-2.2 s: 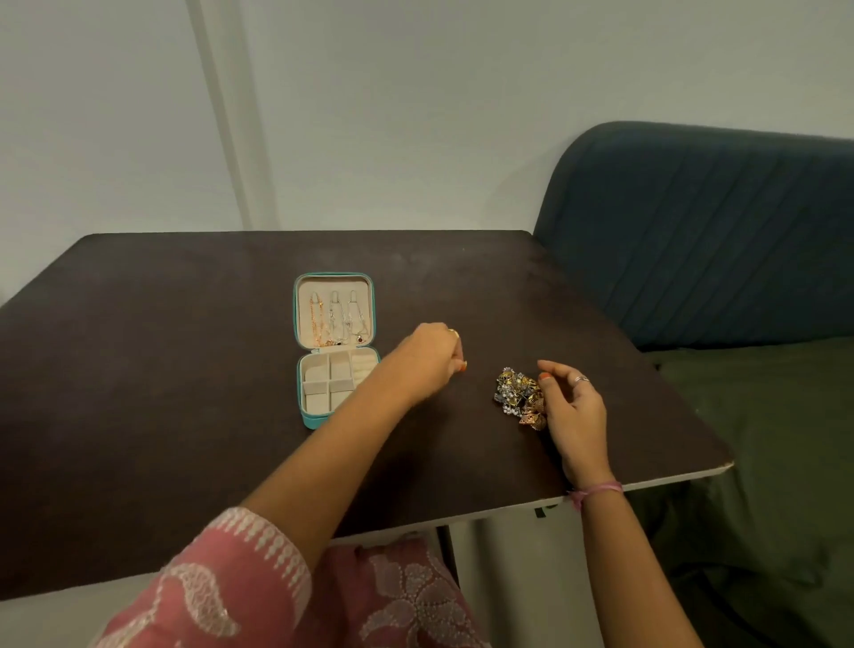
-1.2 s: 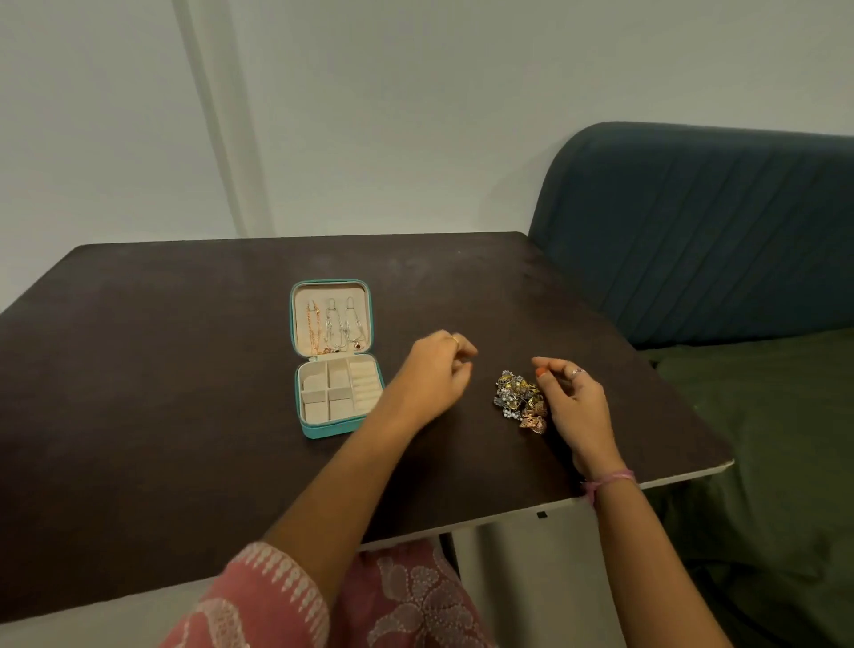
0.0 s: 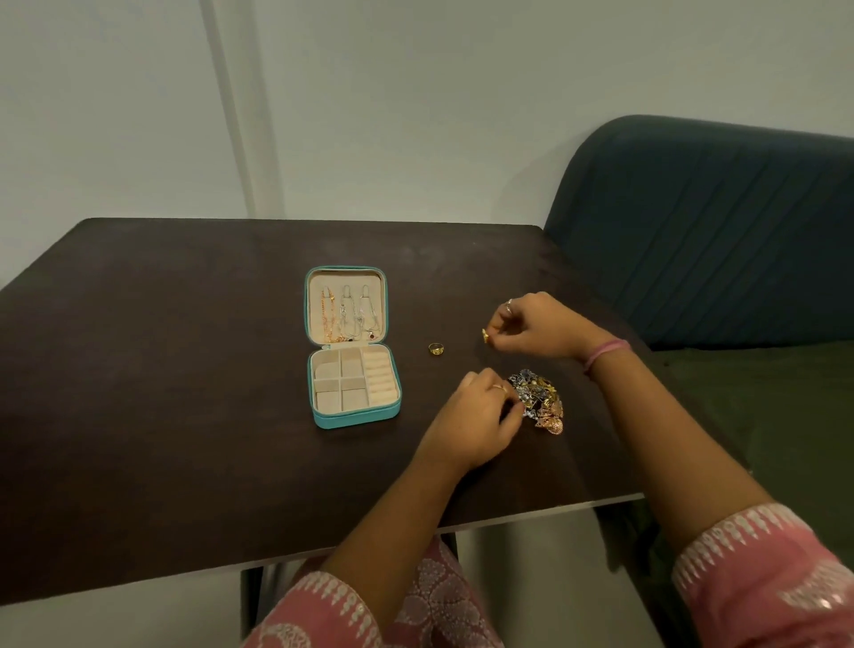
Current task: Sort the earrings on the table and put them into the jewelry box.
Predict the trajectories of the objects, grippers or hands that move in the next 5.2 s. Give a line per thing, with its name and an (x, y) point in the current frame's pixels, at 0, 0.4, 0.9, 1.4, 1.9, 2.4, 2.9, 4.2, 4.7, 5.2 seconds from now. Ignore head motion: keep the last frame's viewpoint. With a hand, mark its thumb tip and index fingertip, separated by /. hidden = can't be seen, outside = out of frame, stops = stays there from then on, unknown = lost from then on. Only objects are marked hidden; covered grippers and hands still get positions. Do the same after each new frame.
gold ring: (486, 335) (428, 325) (426, 332) stops
gold ring: hidden hidden hidden hidden hidden hidden (559, 374) (439, 368) stops
left hand: (523, 396)/(520, 385) (518, 396)/(512, 390) (517, 392)/(512, 385) (519, 406)/(533, 372) (515, 405)/(526, 372) (510, 399)/(521, 374) (511, 399)/(521, 378) (528, 398)/(516, 372) (541, 421)/(534, 380) (541, 419)/(533, 375)
right hand: (491, 338)/(490, 341) (428, 321)/(433, 323) (433, 313)/(435, 315) (570, 382)/(547, 374) (553, 370)/(548, 368) (553, 365)/(559, 370) (566, 374)/(564, 377) (482, 336)/(462, 328) (576, 404)/(556, 385) (563, 393)/(550, 385)

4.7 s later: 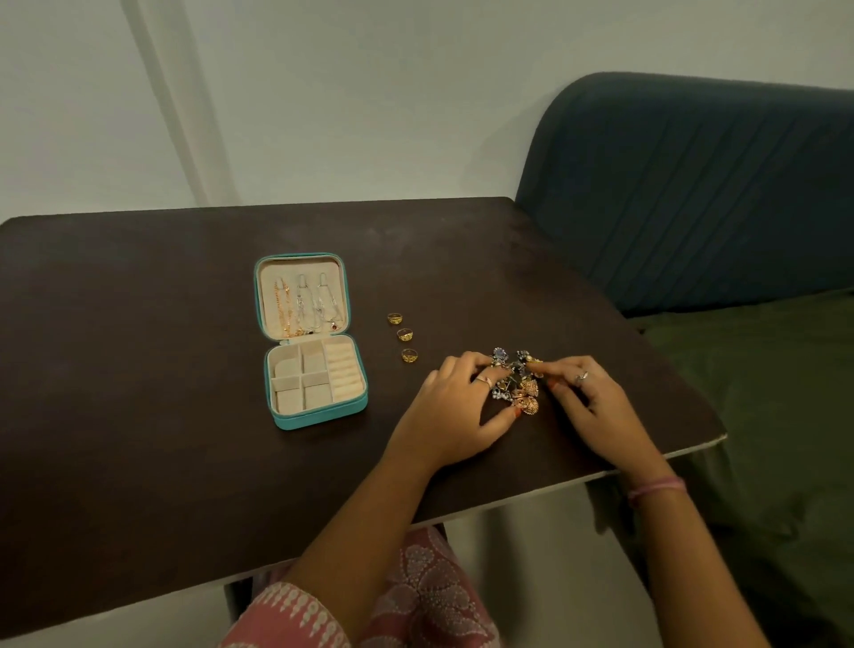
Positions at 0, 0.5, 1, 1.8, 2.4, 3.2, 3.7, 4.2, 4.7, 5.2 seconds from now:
gold ring: hidden hidden (516, 352) (439, 382) (413, 378) (412, 377) (412, 377) (377, 352) (338, 324) (331, 339)
bunch of silver earrings: (512, 375) (511, 377) (509, 376) (509, 376) (509, 376) (503, 376) (477, 368) (439, 351) stops
left hand: (516, 404)/(507, 361) (516, 402)/(506, 356) (489, 365)/(487, 339) (435, 380)/(440, 381) (308, 382)/(322, 380) (249, 314)/(218, 310) (283, 286)/(287, 299) (280, 286)/(284, 297) (274, 288)/(281, 295) (275, 286)/(281, 291)
right hand: (552, 382)/(529, 366) (538, 372)/(525, 365) (522, 343)/(511, 346) (446, 393)/(437, 377) (415, 375)/(409, 362) (486, 395)/(540, 348) (467, 371)/(480, 337) (404, 382)/(402, 371) (341, 319)/(331, 319) (331, 337)/(321, 333)

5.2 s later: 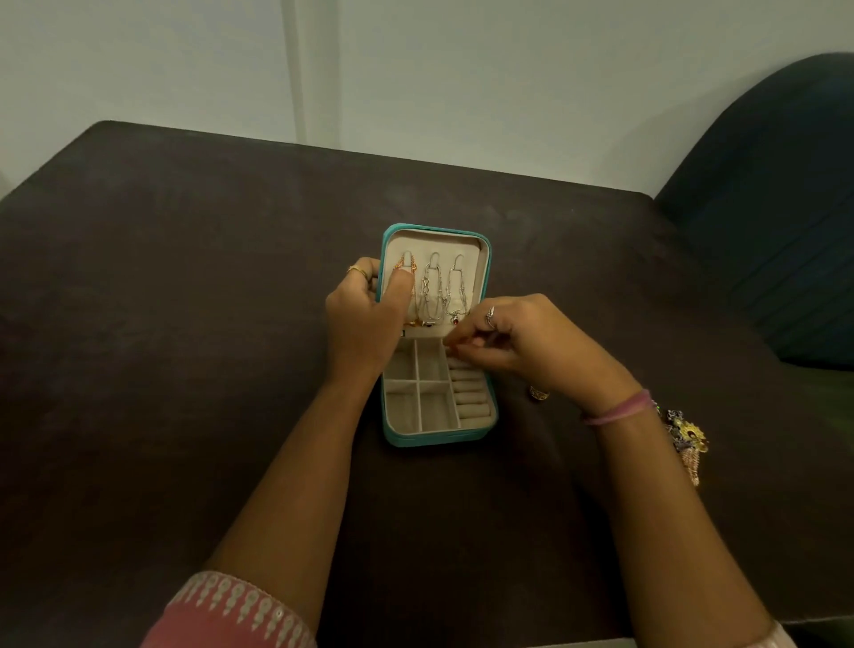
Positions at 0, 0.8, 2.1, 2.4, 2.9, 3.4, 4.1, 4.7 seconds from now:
gold ring: (532, 359) (532, 359) (532, 359) (532, 359) (526, 344) (465, 383) stops
gold ring: (521, 333) (521, 333) (521, 333) (521, 333) (521, 333) (520, 334) (520, 334) (486, 384)
gold ring: (538, 393) (538, 393) (460, 366) stops
left hand: (395, 268)/(397, 274) (388, 248)/(401, 276) stops
right hand: (456, 350)/(443, 342) (534, 385)/(524, 362) (464, 376)/(459, 363) (544, 349)/(534, 336) (532, 348)/(517, 341) (470, 374)/(447, 366) (529, 337)/(519, 318) (499, 380)/(477, 378)

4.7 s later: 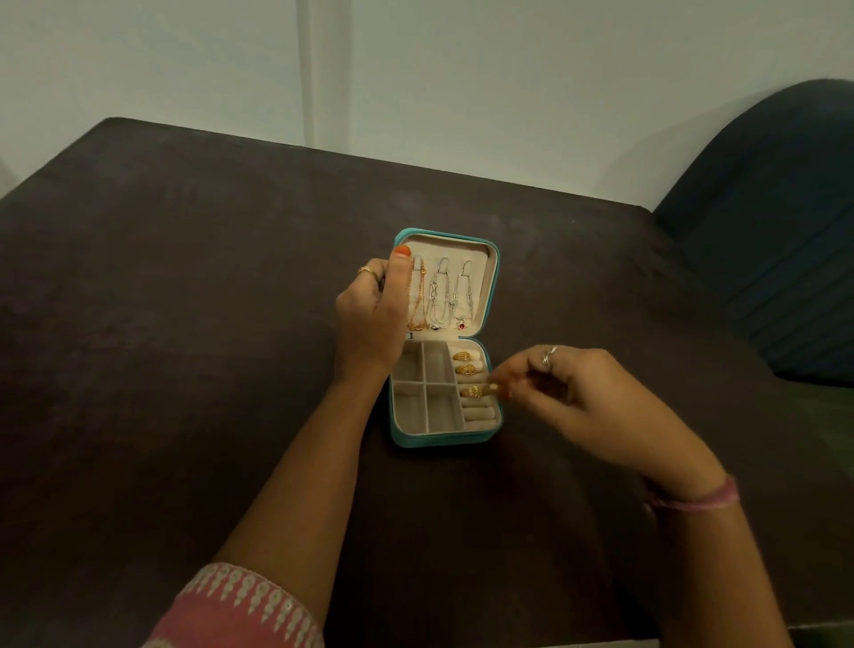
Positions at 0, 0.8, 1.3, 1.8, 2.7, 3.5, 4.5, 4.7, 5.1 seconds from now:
gold ring: (492, 389) (470, 403) stops
orange drop earring: hidden hidden hidden hidden hidden (672, 481) (672, 481) (680, 486) (669, 456)
orange drop earring: hidden hidden hidden hidden hidden (688, 480) (702, 489) (709, 487) (730, 475)
left hand: (399, 252)/(409, 288) (400, 252)/(411, 286) (399, 251)/(409, 288) (396, 250)/(409, 286) (527, 280)/(539, 262) (661, 460)/(669, 433) (685, 494)/(678, 460) (692, 499)/(673, 471) (687, 492)/(696, 449)
right hand: (505, 386)/(484, 382) (475, 401)/(457, 388) (490, 399)/(470, 383) (498, 397)/(477, 364) (581, 400)/(574, 369) (719, 468)/(710, 442) (705, 487)/(689, 456) (711, 493)/(694, 455) (698, 472)/(693, 451)

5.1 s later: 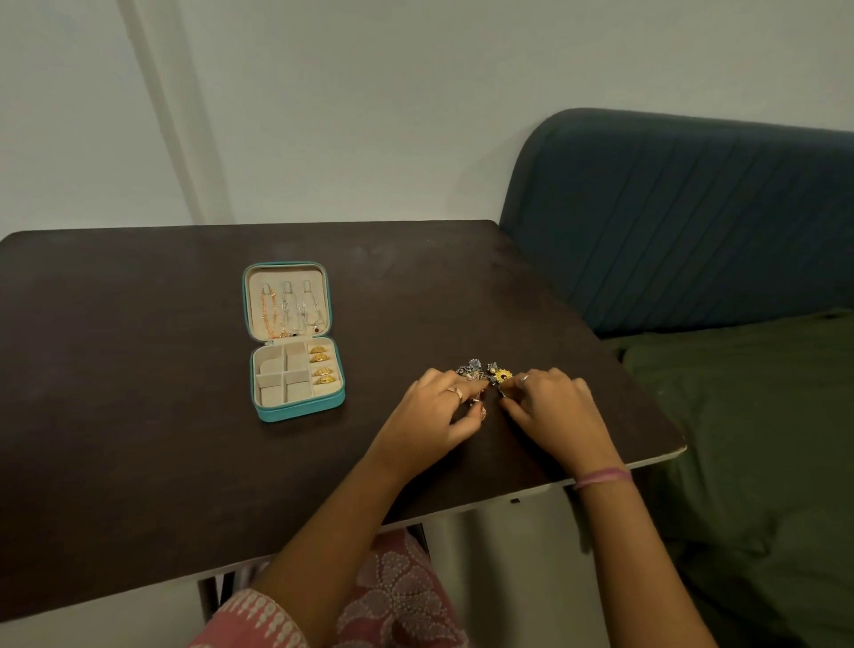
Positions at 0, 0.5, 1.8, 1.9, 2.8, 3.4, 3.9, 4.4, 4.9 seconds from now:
orange drop earring: (464, 380) (430, 347) (375, 346) stops
orange drop earring: (502, 381) (493, 355) (390, 343) stops
gold and green earring: (502, 377) (502, 377) (502, 377) (502, 377) (502, 377) (501, 376) (513, 356) (497, 361) (505, 362)
left hand: (479, 402)/(487, 373) (430, 329)/(436, 320) (371, 339)/(364, 341) (366, 337)/(366, 343) (441, 323)/(451, 321) (462, 368)/(475, 357) (495, 356)/(508, 333) (473, 364)/(493, 348) (502, 365)/(494, 344)
right hand: (500, 391)/(504, 380) (497, 347)/(490, 330) (392, 331)/(383, 330) (389, 332)/(381, 332) (485, 333)/(476, 330) (516, 380)/(506, 371) (523, 343)/(525, 353) (493, 354)/(501, 355) (492, 351)/(496, 356)

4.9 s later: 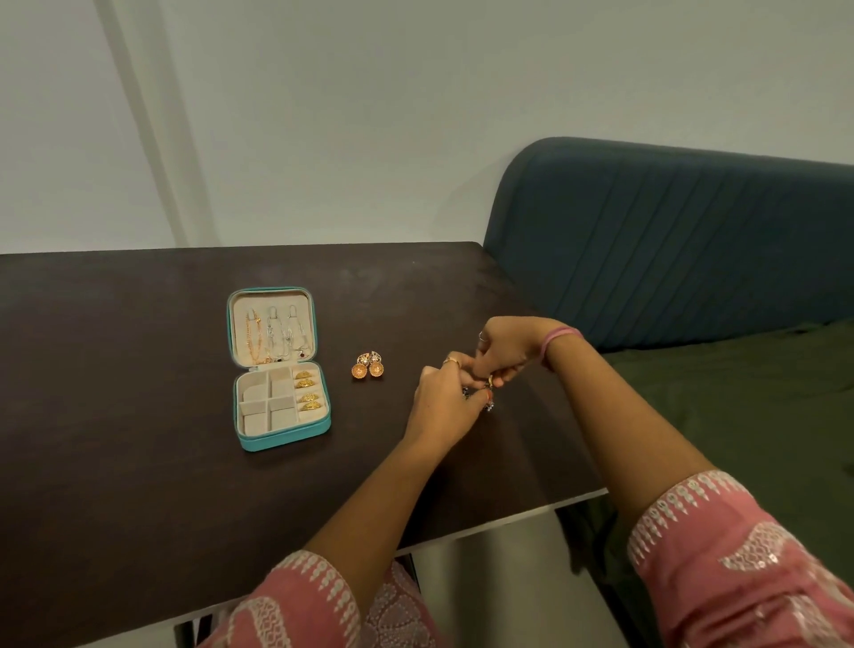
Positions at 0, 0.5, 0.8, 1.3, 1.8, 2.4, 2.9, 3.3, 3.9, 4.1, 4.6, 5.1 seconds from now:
gold and green earring: (490, 385) (481, 388) (480, 385) (480, 385) (466, 363) (433, 376) (430, 385) (433, 385) (429, 391) (436, 395) stops
left hand: (488, 388)/(479, 367) (478, 378)/(475, 368) (476, 376)/(474, 367) (476, 375)/(474, 369) (462, 358)/(468, 351) (434, 384)/(437, 382) (431, 399)/(436, 388) (435, 396)/(439, 385) (435, 394)/(434, 377) (440, 397)/(441, 380) (432, 395)/(427, 378) (441, 410)/(432, 381)
right hand: (477, 374)/(481, 379) (490, 384)/(485, 376) (495, 394)/(490, 382) (495, 394)/(491, 382) (501, 393)/(493, 387) (492, 408)/(477, 401) (483, 398)/(477, 395) (473, 403)/(465, 389) (489, 394)/(486, 391) (498, 381)/(490, 376) (497, 374)/(488, 371) (487, 406)/(483, 404)

